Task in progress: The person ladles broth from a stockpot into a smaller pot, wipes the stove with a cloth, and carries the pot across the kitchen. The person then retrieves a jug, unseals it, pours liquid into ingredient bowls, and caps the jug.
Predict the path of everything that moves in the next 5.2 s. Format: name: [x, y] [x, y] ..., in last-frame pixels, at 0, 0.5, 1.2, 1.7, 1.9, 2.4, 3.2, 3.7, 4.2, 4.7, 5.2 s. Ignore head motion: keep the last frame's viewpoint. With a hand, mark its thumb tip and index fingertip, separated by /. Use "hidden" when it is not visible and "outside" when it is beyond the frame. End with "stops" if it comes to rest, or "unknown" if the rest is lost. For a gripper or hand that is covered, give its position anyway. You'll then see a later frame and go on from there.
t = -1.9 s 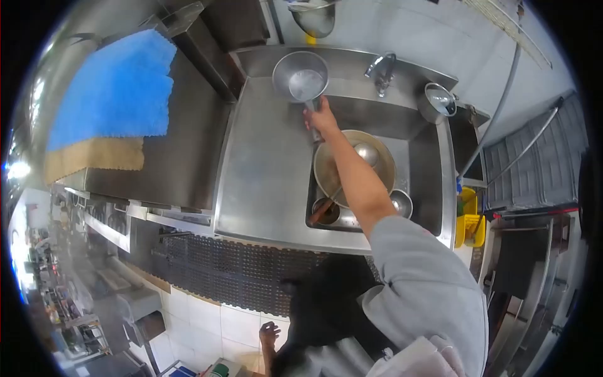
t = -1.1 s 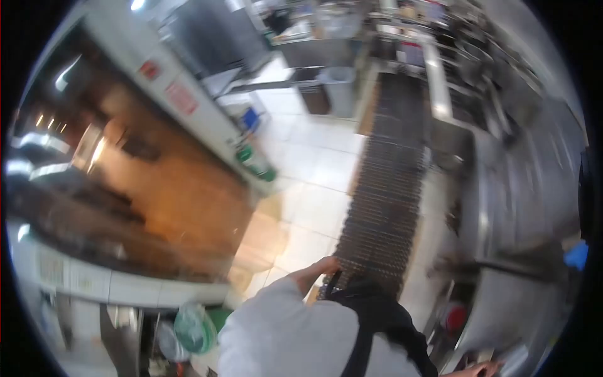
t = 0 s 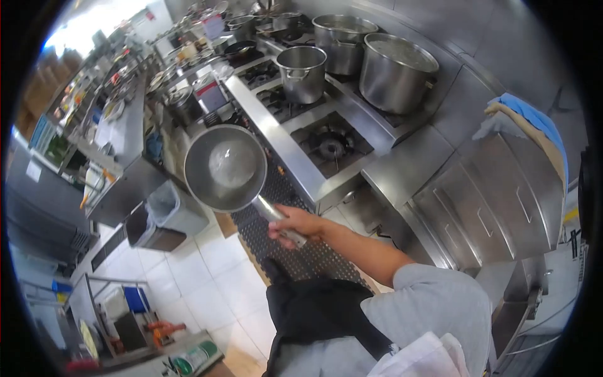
long-handled metal ladle pan: [226, 169] outside [333, 9] [321, 16] [317, 11] outside [279, 23] [285, 25] [290, 28] [299, 23] [334, 9]
left hand: [282, 337]/[281, 337] [182, 207]/[184, 213] [202, 153]/[202, 157] [210, 109]/[210, 113] [214, 101]/[213, 104] [212, 110]/[209, 111] [220, 106]/[218, 109] [218, 105]/[215, 107] [290, 45]/[294, 44] [295, 49]/[299, 46] [291, 50]/[293, 48]
right hand: [270, 225]/[265, 221] [296, 27]/[300, 28] [337, 21]/[340, 22] [325, 19]/[326, 20] [321, 12]/[322, 15] outside [264, 28]/[265, 30] [271, 32]/[272, 33] [272, 38]/[281, 40] [273, 47]/[285, 38] [332, 21]/[337, 19]

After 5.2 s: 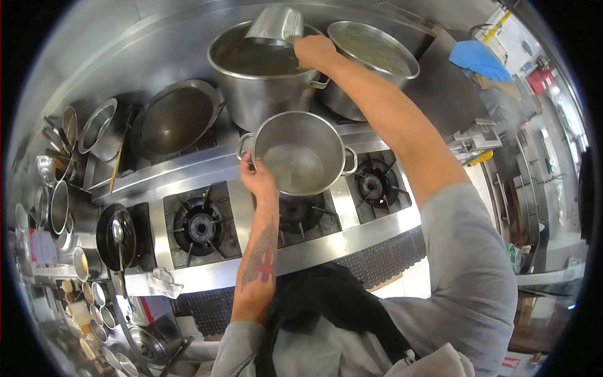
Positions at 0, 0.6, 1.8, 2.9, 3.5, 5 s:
long-handled metal ladle pan: [275, 26] [259, 58] [334, 134] [315, 127] [399, 28] [315, 6]
left hand: [259, 157]/[251, 150] [217, 203]/[207, 199] [207, 227]/[203, 222] [295, 199]/[284, 187] [307, 196]/[297, 189] [291, 201]/[280, 186]
right hand: [306, 54]/[302, 44] [284, 59]/[289, 60] [391, 174]/[386, 159] [356, 206]/[353, 174] [410, 58]/[414, 48] outside/[356, 2]

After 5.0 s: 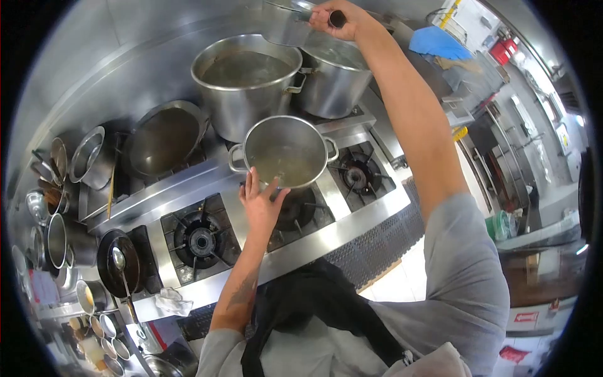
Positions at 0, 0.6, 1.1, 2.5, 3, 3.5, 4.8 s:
long-handled metal ladle pan: [287, 21] [309, 124] [312, 128] [350, 42] [341, 49] [327, 28] [321, 128]
left hand: [287, 192]/[276, 180] [281, 194]/[242, 165] [278, 191]/[231, 165] [286, 187]/[255, 140] [286, 187]/[257, 141] [280, 191]/[251, 148] [273, 193]/[249, 180]
right hand: [320, 9]/[321, 13] [360, 144]/[364, 150] [356, 159]/[359, 155] [368, 64]/[367, 63] [353, 56]/[356, 58] [336, 27]/[342, 30] [366, 149]/[369, 147]

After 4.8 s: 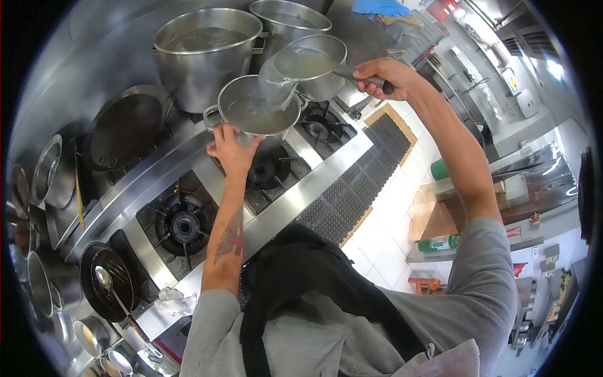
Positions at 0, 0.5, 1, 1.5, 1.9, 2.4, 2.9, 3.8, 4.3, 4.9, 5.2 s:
long-handled metal ladle pan: [311, 62] [298, 75] [269, 52] [297, 10] [283, 2] [276, 0] [286, 68] [341, 73] [329, 60] stops
small two-handled steel pot: [258, 112] [258, 112] [258, 112] [258, 112] [258, 112] [258, 112] [258, 112] [258, 112] [256, 116] [311, 267] [344, 370]
left hand: [261, 139]/[237, 129] [263, 139]/[237, 128] [263, 135]/[235, 120] [266, 133]/[247, 126] [266, 137]/[240, 118] [263, 140]/[246, 137] [258, 138]/[242, 127] [230, 128]/[223, 127] [226, 115]/[215, 118] [353, 345]/[345, 331] outside
right hand: [354, 72]/[353, 73] [334, 96]/[333, 81] [331, 107]/[327, 79] [324, 24]/[325, 21] outside/[319, 2] outside/[344, 1] [344, 98]/[333, 75] [350, 83]/[351, 82] [294, 94]/[289, 97] [305, 197]/[307, 203] outside/[339, 376]

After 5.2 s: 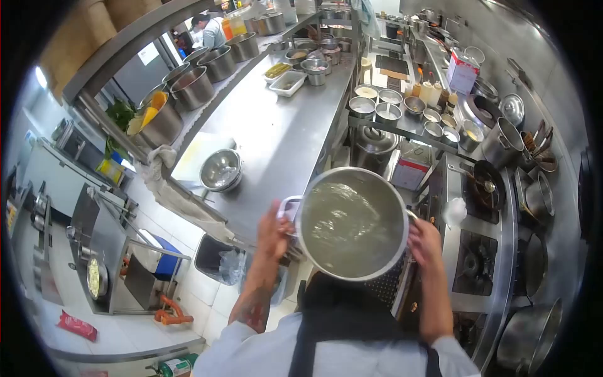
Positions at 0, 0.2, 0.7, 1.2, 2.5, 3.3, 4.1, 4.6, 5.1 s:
small two-handled steel pot: [352, 224] [283, 194] [257, 191] stops
white wiping cloth: [455, 212] [455, 212] [455, 212] [456, 218] outside [496, 304] [510, 307] outside outside
left hand: [271, 203]/[287, 208] [209, 197]/[226, 200] [229, 251]/[221, 241] [317, 263]/[311, 262] [366, 298]/[361, 293] [348, 271]/[348, 268] [402, 265]/[396, 264] [359, 324]/[353, 320] [329, 337]/[323, 336]
right hand: [417, 218]/[410, 221] [330, 158]/[326, 164] [376, 150]/[378, 150] [454, 216]/[457, 217] outside [495, 293]/[496, 293] [507, 302]/[509, 300] outside outside

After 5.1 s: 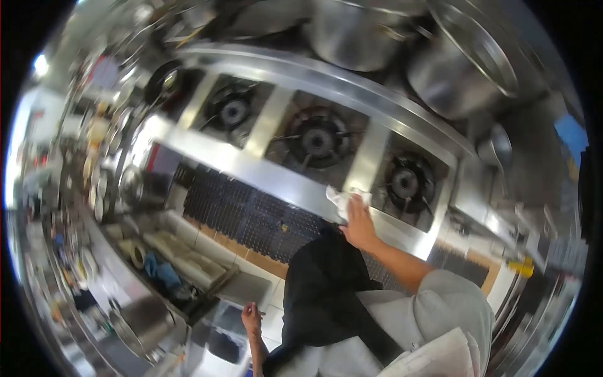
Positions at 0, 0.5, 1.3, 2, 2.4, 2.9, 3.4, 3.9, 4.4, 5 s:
small two-handled steel pot: [146, 326] [146, 326] [142, 323] outside outside outside outside [122, 355] [89, 315] [68, 275]
white wiping cloth: [345, 201] [319, 241] hidden hidden hidden hidden hidden hidden hidden hidden
left hand: [255, 302]/[257, 304] [237, 357]/[241, 354] [143, 364]/[149, 359] outside outside outside outside [116, 369]/[118, 369] [83, 327]/[84, 327] [60, 284]/[62, 284]
right hand: [343, 224]/[353, 197] [258, 301]/[268, 296] [106, 307]/[111, 308] outside outside outside outside [107, 352]/[109, 352] [79, 313]/[80, 313] [61, 271]/[61, 272]

